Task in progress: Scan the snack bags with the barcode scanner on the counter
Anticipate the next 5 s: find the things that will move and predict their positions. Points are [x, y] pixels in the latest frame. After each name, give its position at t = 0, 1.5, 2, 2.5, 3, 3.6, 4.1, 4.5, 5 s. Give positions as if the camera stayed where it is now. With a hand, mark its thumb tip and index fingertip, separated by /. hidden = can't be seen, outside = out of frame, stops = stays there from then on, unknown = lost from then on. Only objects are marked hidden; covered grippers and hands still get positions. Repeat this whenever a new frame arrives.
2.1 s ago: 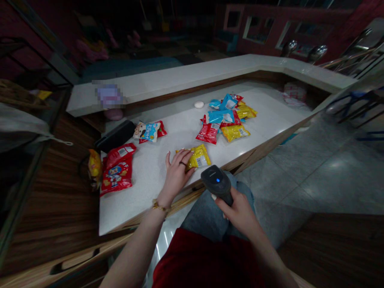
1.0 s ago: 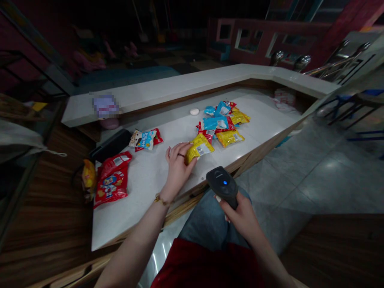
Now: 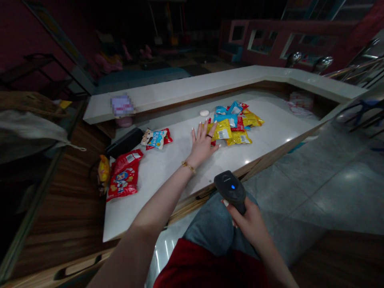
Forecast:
black handheld barcode scanner: [231, 190] [231, 193] [225, 193] [214, 196] [213, 196] [220, 195] [230, 193] stops
yellow snack bag: [220, 130] [218, 147] stops
blue snack bag: [154, 138] [186, 165] [188, 166] [191, 167] [190, 167] [193, 162] [218, 139] [218, 133] [217, 133]
small red snack bag: [166, 136] [166, 136] [166, 136] [166, 136] [166, 136] [166, 136] [166, 136] [166, 136] [159, 140]
left hand: [217, 145]/[216, 124] [176, 168]/[171, 155] [190, 176]/[185, 159] [190, 175]/[188, 160] [187, 173]/[188, 160] [193, 169]/[191, 154] [220, 154]/[219, 137] [222, 148]/[218, 132] [177, 147]/[166, 137]
right hand: [225, 203]/[226, 204] [225, 207]/[226, 209] [221, 208]/[221, 207] [214, 212]/[212, 209] [213, 213]/[210, 208] [219, 210]/[216, 205] [228, 208]/[226, 205] [228, 207]/[227, 205] [224, 208]/[223, 206]

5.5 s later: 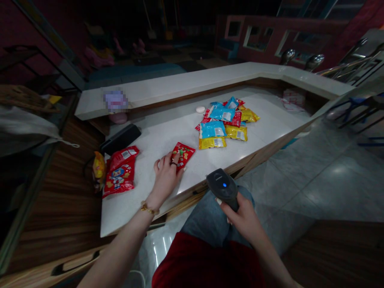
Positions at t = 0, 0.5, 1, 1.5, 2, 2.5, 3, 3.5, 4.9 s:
black handheld barcode scanner: [223, 187] [223, 188] [221, 188] [221, 188] [220, 188] [215, 187] [213, 187] [210, 189] [222, 186]
small red snack bag: [182, 155] [183, 155] [187, 158] [188, 156] [185, 158] [185, 159] [185, 159] [187, 160] [208, 125]
left hand: [183, 167]/[179, 154] [175, 156]/[179, 156] [182, 159]/[180, 146] [188, 169]/[195, 157] [192, 165]/[195, 154] [187, 166]/[189, 153] [186, 164]/[190, 152] [193, 169]/[182, 151] [207, 138]/[208, 123]
right hand: [221, 202]/[219, 200] [220, 203]/[218, 200] [219, 203]/[217, 200] [219, 202]/[216, 199] [219, 202]/[217, 200] [214, 202]/[212, 200] [212, 202]/[211, 200] [209, 204]/[207, 202] [220, 200]/[218, 199]

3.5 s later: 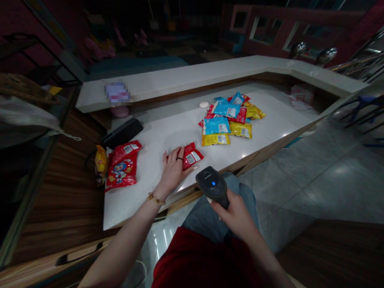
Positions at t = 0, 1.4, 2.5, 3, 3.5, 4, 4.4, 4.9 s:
black handheld barcode scanner: [212, 186] [225, 183] [221, 186] [221, 186] [219, 186] [213, 188] stops
small red snack bag: [189, 156] [214, 118] [187, 133] stops
red snack bag: [127, 148] [127, 148] [156, 152] [162, 147] [186, 160] stops
red cartoon snack bag: [122, 171] [122, 171] [135, 177] [144, 174] stops
left hand: [195, 165]/[184, 146] [210, 134]/[212, 118] [164, 167]/[160, 152] [165, 153]/[162, 139] [193, 173]/[194, 155] [189, 170]/[187, 152] stops
right hand: [211, 201]/[210, 199] [223, 197]/[221, 196] [217, 201]/[217, 199] [217, 201]/[216, 198] [216, 201]/[215, 198] [211, 204]/[209, 199] stops

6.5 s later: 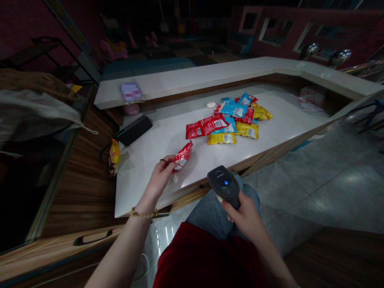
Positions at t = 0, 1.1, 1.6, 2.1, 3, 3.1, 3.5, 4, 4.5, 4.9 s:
red cartoon snack bag: [182, 157] [197, 156] [201, 155] [201, 156] [205, 139] stops
yellow snack bag: [114, 154] [114, 154] [114, 154] [114, 154] [114, 154] [114, 154] [115, 154] [178, 149] [192, 157] [201, 159]
left hand: [178, 162]/[179, 159] [194, 168]/[191, 152] [195, 167]/[193, 156] [193, 166]/[193, 156] [194, 145]/[192, 135] [179, 149]/[175, 136] [126, 168]/[123, 156] [175, 158]/[172, 146] [191, 167]/[190, 153] [199, 171]/[200, 158]

